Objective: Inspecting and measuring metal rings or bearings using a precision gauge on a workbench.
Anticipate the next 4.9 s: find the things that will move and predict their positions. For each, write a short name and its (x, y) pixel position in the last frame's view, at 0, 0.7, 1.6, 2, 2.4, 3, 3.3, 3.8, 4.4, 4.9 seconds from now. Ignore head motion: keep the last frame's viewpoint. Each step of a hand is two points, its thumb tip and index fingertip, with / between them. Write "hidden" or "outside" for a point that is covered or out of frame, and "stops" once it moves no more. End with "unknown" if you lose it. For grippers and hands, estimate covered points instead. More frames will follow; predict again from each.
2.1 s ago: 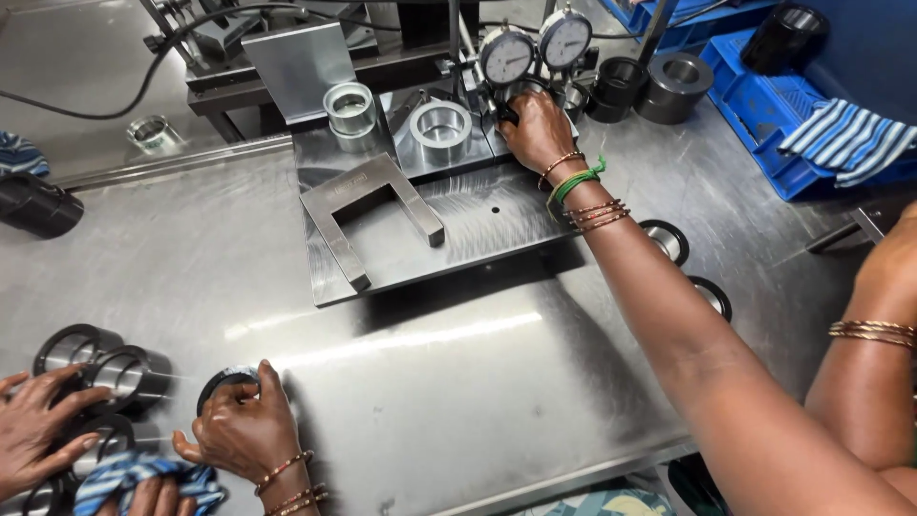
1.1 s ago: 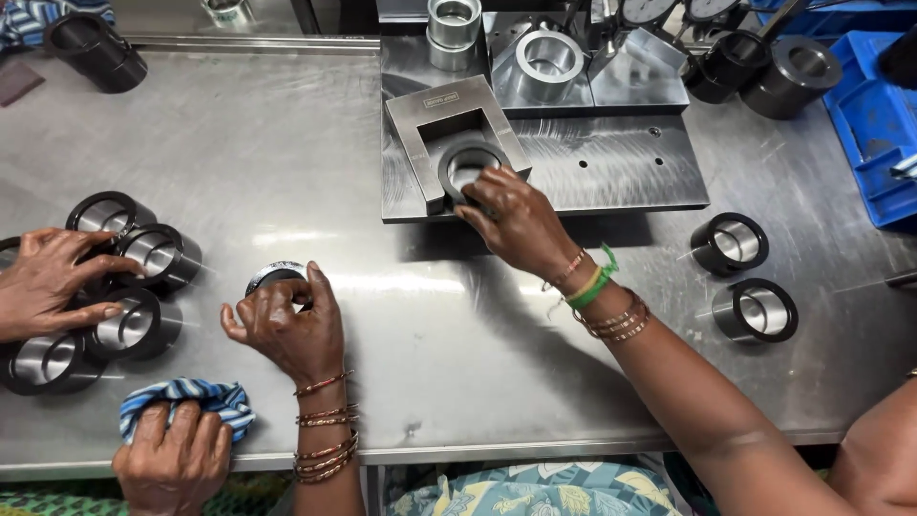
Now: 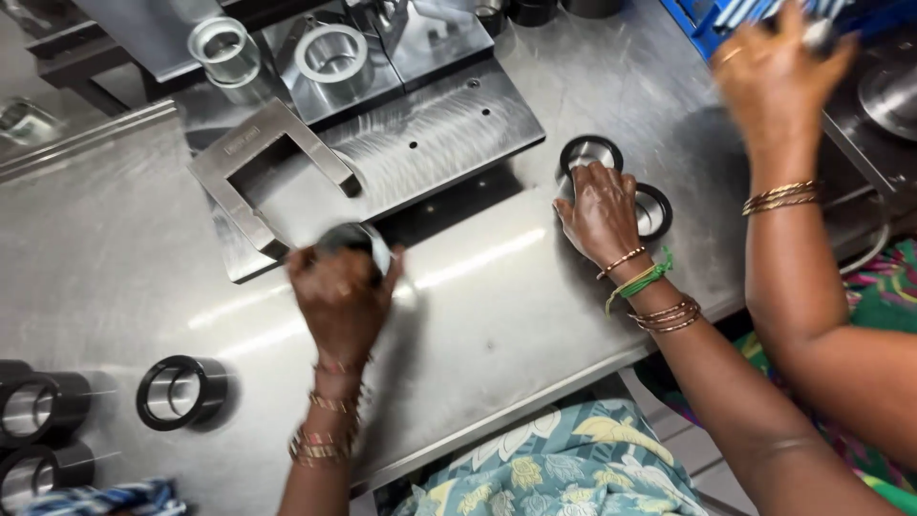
black metal ring: (351, 252) (182, 318) (155, 331) (128, 334) (131, 341) stops
black metal ring: (590, 162) (441, 256) outside (415, 37) (294, 239) (260, 197) (241, 184) (344, 240) (235, 312) (176, 341)
black metal ring: hidden (615, 157) (615, 157) (615, 157) (615, 157) (615, 157) (615, 157) (621, 143) (480, 232) (431, 36)
left hand: (402, 250)/(369, 276) (230, 307)/(204, 321) (151, 304)/(135, 327) (164, 301)/(147, 317) (172, 309)/(159, 321) (254, 258)/(229, 262) (337, 187)/(290, 191) (398, 247)/(369, 270) (291, 306)/(265, 327) (225, 319)/(213, 334)
right hand: (557, 205)/(574, 178) (450, 290)/(445, 258) (407, 33)/(418, 8) (413, 84)/(425, 50) (322, 283)/(328, 256) (292, 245)/(278, 211) (446, 232)/(445, 174) (575, 197)/(616, 155) (470, 262)/(480, 253) (418, 82)/(439, 48)

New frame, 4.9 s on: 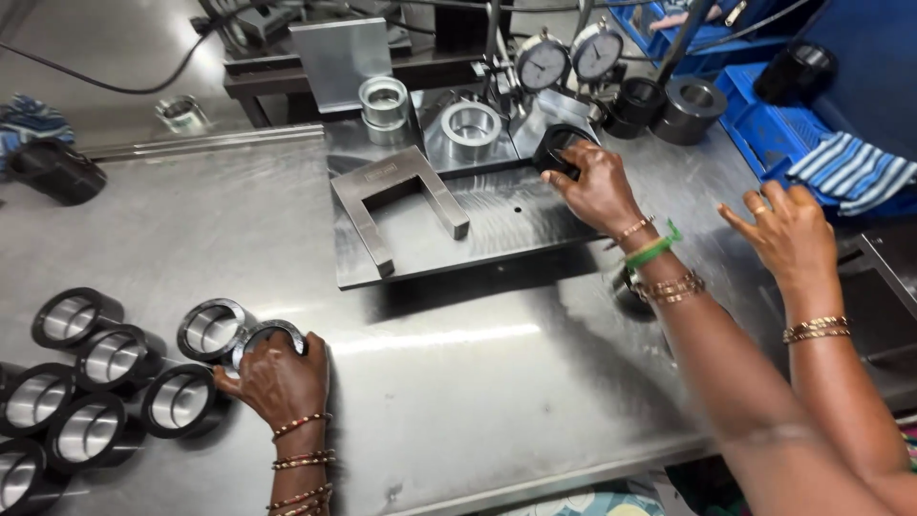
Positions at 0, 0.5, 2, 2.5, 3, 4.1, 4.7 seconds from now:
black metal ring: (269, 348) (271, 337) (251, 360) (257, 387) (300, 355) hidden (297, 343)
black metal ring: (563, 151) (556, 109) (411, 228) (419, 250) (434, 392) hidden (256, 429)
black metal ring: (633, 294) (633, 294) (633, 294) (633, 294) (633, 294) (754, 315) (647, 240)
left hand: (308, 340)/(292, 353) (309, 337)/(291, 352) (319, 352)/(296, 361) (314, 359)/(289, 365) (327, 347)/(293, 366) (742, 336)/(730, 319) (233, 420)/(234, 373)
right hand: (542, 181)/(562, 160) (530, 134)/(542, 117) (407, 274)/(415, 258) (411, 289)/(415, 265) (435, 442)/(438, 435) (714, 322)/(746, 297) (641, 272)/(662, 251)

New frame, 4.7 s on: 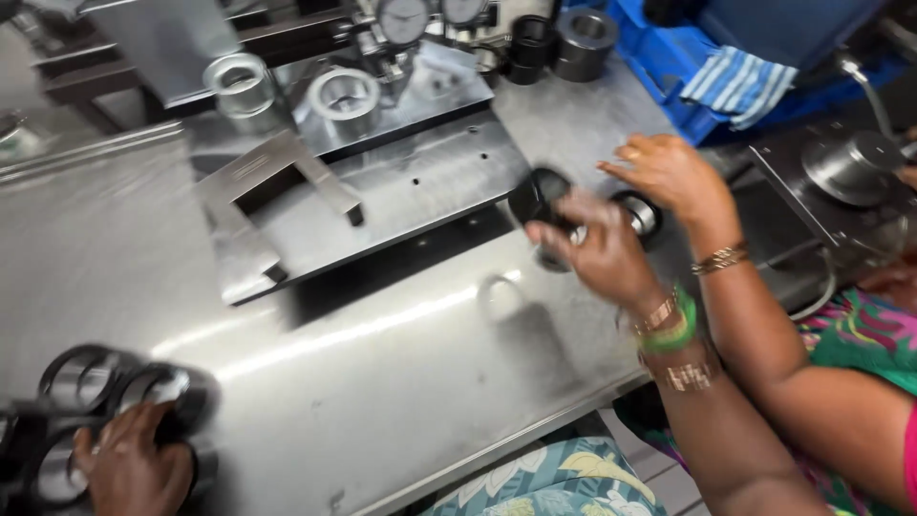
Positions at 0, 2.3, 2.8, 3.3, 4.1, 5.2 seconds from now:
black metal ring: (186, 467) hidden hidden hidden (153, 499) (153, 499)
black metal ring: (542, 201) (301, 229) (293, 217) (308, 213) (334, 242) (209, 367)
black metal ring: (635, 216) (635, 216) (635, 216) (646, 223) (636, 217) (435, 97)
right hand: (535, 237)/(556, 210) (304, 283)/(302, 258) (458, 277)/(447, 240) (613, 248)/(629, 231) (605, 246)/(617, 231) (419, 136)/(430, 107)

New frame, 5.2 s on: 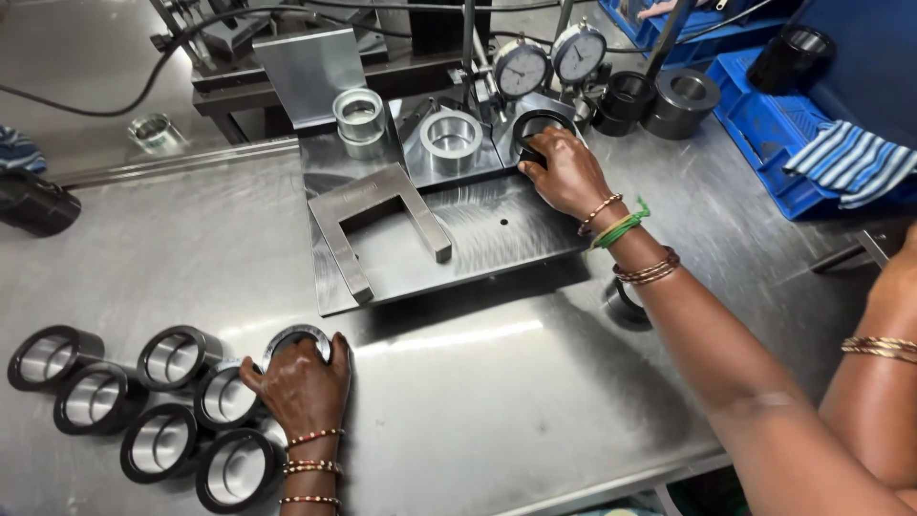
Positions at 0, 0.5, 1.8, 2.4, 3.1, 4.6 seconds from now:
black metal ring: (298, 351) (297, 355) (324, 348) (249, 332) stops
black metal ring: (625, 301) (625, 301) (625, 301) (631, 284) (618, 307) (501, 223)
black metal ring: (542, 135) (538, 122) (399, 257) (409, 265) (322, 420) hidden
left hand: (338, 335)/(316, 363) (339, 336)/(321, 358) (350, 323)/(340, 334) (454, 266)/(424, 280) (368, 413)/(333, 386) (276, 368)/(235, 350)
right hand: (520, 167)/(533, 143) (516, 147)/(524, 130) (396, 293)/(395, 271) (601, 300)/(626, 271) (603, 325)/(614, 310) (484, 256)/(502, 232)

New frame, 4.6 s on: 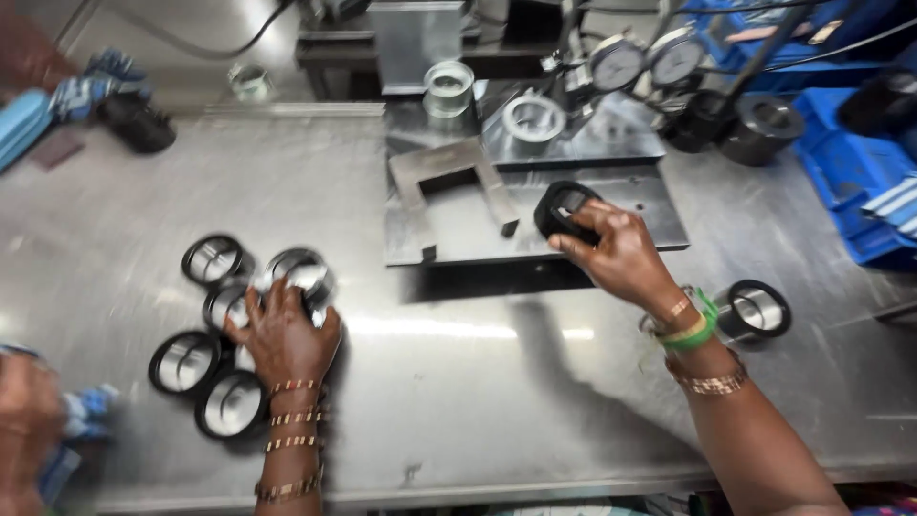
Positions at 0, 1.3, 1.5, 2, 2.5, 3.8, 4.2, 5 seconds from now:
black metal ring: (567, 212) (451, 215) (449, 219) (451, 208) (456, 193) (368, 309) stops
black metal ring: (754, 310) (754, 310) (754, 310) (754, 310) (754, 310) (754, 310) (754, 293) (683, 183)
left hand: (327, 314)/(292, 290) (320, 322)/(294, 299) (320, 326)/(292, 300) (323, 320)/(292, 293) (329, 321)/(301, 293) (369, 311)/(316, 290) (334, 317)/(306, 293) (338, 310)/(311, 285)
right hand: (549, 240)/(569, 219) (426, 280)/(448, 240) (419, 277)/(449, 244) (427, 270)/(454, 233) (446, 243)/(460, 224) (475, 380)/(455, 357) (717, 314)/(750, 292) (654, 205)/(685, 184)

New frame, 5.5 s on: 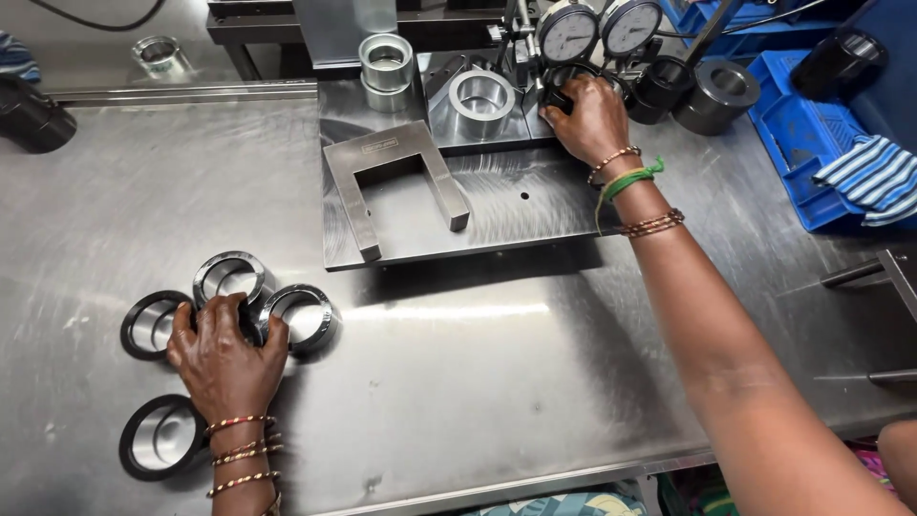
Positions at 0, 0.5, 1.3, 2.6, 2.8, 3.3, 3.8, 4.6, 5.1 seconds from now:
black metal ring: (570, 86) (556, 106) (535, 260) (595, 274) (588, 272) (584, 271) (590, 273) (560, 283) (522, 299)
left hand: (274, 319)/(238, 298) (272, 320)/(238, 300) (285, 321)/(252, 308) (545, 244)/(534, 239) (563, 249)/(541, 241) (514, 247)/(528, 246) (523, 253)/(525, 242) (510, 261)/(509, 265) (455, 282)/(475, 303)
right hand: (542, 112)/(564, 92) (531, 130)/(550, 111) (584, 246)/(567, 265) (602, 263)/(586, 286) (597, 263)/(583, 284) (596, 265)/(581, 281) (599, 268)/(585, 286) (575, 276)/(560, 292) (541, 288)/(526, 303)

